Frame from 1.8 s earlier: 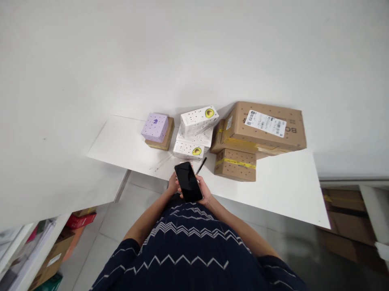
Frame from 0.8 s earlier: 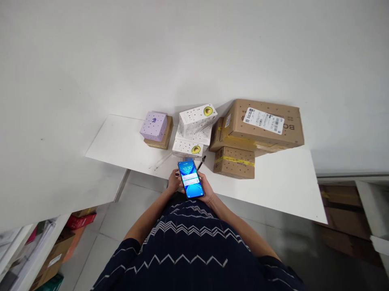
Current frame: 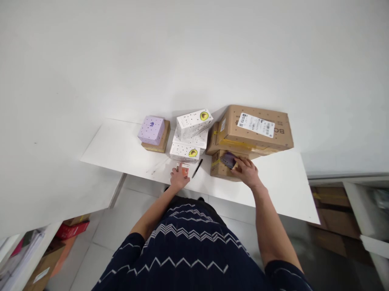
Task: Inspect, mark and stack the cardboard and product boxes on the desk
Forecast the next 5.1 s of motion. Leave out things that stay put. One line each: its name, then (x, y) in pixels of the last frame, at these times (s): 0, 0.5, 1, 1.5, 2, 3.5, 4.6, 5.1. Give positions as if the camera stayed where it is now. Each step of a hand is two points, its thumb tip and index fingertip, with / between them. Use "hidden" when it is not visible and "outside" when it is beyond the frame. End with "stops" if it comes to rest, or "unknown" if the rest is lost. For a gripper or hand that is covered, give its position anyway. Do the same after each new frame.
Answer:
smartphone: (231, 162) (239, 166) stops
small orange box: (183, 171) (183, 157) (190, 140) stops
purple dotted box: (151, 130) (151, 130) (154, 124) (153, 137) (179, 182) (179, 176) (182, 178) (181, 174)
left hand: (188, 178)/(181, 164) (179, 168)/(181, 149) (163, 135)/(152, 124) (153, 145)/(141, 134) (171, 197)/(176, 179) (164, 170)/(166, 171) (170, 181)/(167, 172) (169, 170)/(170, 169)
right hand: (232, 168)/(233, 159) (228, 170)/(226, 166) (218, 178)/(215, 175) (203, 181)/(199, 180) (192, 176)/(189, 181) (193, 176)/(190, 179) (195, 177)/(194, 181) (194, 173)/(192, 175)

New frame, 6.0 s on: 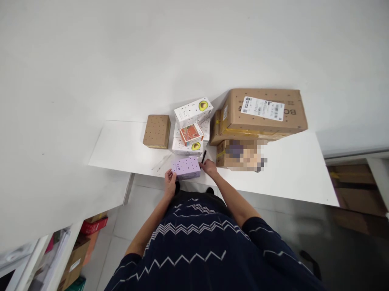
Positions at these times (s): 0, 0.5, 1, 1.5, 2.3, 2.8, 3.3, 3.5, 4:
black pen: (204, 158) (220, 168) (201, 168) (198, 169) (198, 169) (213, 163) (202, 161) stops
left hand: (174, 173)/(171, 170) (177, 175)/(172, 170) (193, 177)/(193, 179) (193, 178)/(192, 180) (193, 179)/(193, 180) (193, 178)/(193, 180) (192, 178)/(193, 178) (191, 177)/(193, 177) (189, 172)/(191, 171)
right hand: (200, 163)/(203, 165) (212, 168)/(213, 170) (192, 166)/(192, 166) (191, 167)/(191, 168) (191, 166)/(191, 167) (208, 167)/(208, 168) (203, 169)/(203, 167) (217, 165)/(219, 162) (241, 162)/(245, 148)

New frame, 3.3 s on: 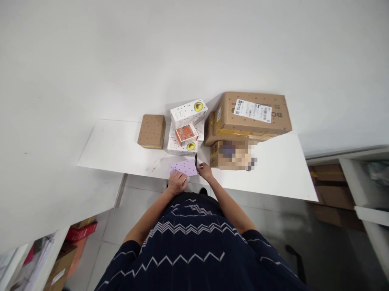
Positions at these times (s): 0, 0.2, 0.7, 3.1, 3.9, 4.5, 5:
smartphone: (238, 156) (238, 156) (235, 154) (187, 178) (231, 154) (238, 159) (238, 159)
left hand: (187, 179)/(188, 179) (186, 178)/(187, 178) (183, 173)/(186, 172) (186, 177)/(186, 178) (181, 178)/(186, 171) (161, 158)/(157, 148) (161, 142)/(147, 133)
right hand: (197, 169)/(198, 167) (211, 165)/(213, 163) (233, 162)/(237, 149) (191, 170)/(180, 174) (232, 160)/(234, 149) (185, 174)/(180, 160) (185, 174)/(183, 157)

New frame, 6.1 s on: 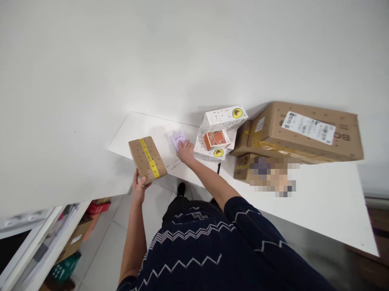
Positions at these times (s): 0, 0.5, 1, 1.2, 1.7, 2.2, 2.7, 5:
purple dotted box: (178, 141) (184, 136) stops
small cardboard box with yellow tape: (148, 160) (174, 190) (199, 167) (199, 167) (200, 168) (199, 172) (199, 177) (199, 173)
left hand: (145, 175)/(139, 167) (157, 195)/(162, 183) (184, 157)/(182, 153) (183, 160)/(182, 158) (182, 161)/(182, 156) (175, 164)/(177, 165) (181, 164)/(181, 166) (178, 165)/(179, 167)
right hand: (178, 151)/(181, 141) (192, 170)/(187, 170) (217, 171)/(218, 168) (218, 171)/(217, 169) (218, 176)/(217, 174) (218, 186)/(217, 180) (218, 177)/(215, 177) (217, 174)/(218, 173)

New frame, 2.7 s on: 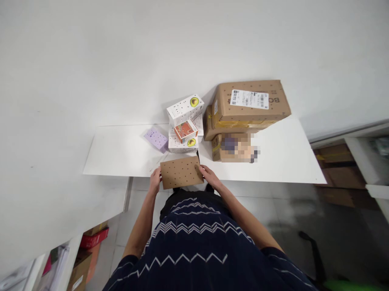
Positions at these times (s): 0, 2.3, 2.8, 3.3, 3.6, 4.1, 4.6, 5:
black pen: (198, 154) (199, 157) (210, 164) (217, 167) (217, 168) (210, 166) (210, 165) (220, 161)
left hand: (161, 166)/(163, 168) (159, 168)/(162, 169) (160, 171)/(163, 171) (168, 176)/(167, 172) (180, 177)/(179, 172) (196, 180)/(194, 171) stops
right hand: (199, 167)/(197, 167) (199, 164)/(200, 163) (206, 167)/(206, 167) (210, 163)/(209, 162) (204, 164)/(207, 164) (200, 162)/(200, 163) (199, 162)/(200, 163) (211, 160)/(209, 163)

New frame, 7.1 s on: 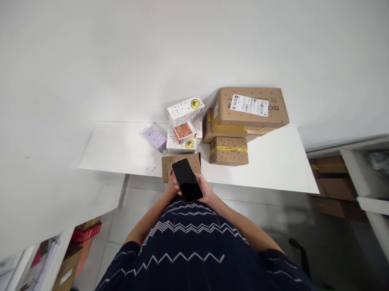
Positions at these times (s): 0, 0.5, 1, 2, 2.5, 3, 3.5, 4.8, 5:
smartphone: hidden (190, 179) (192, 177) (193, 176) (194, 174) (228, 151) (231, 148) stops
small cardboard box with yellow tape: (176, 165) (176, 165) (176, 165) (176, 165) (176, 165) (181, 165) (180, 168) (147, 140) (142, 136)

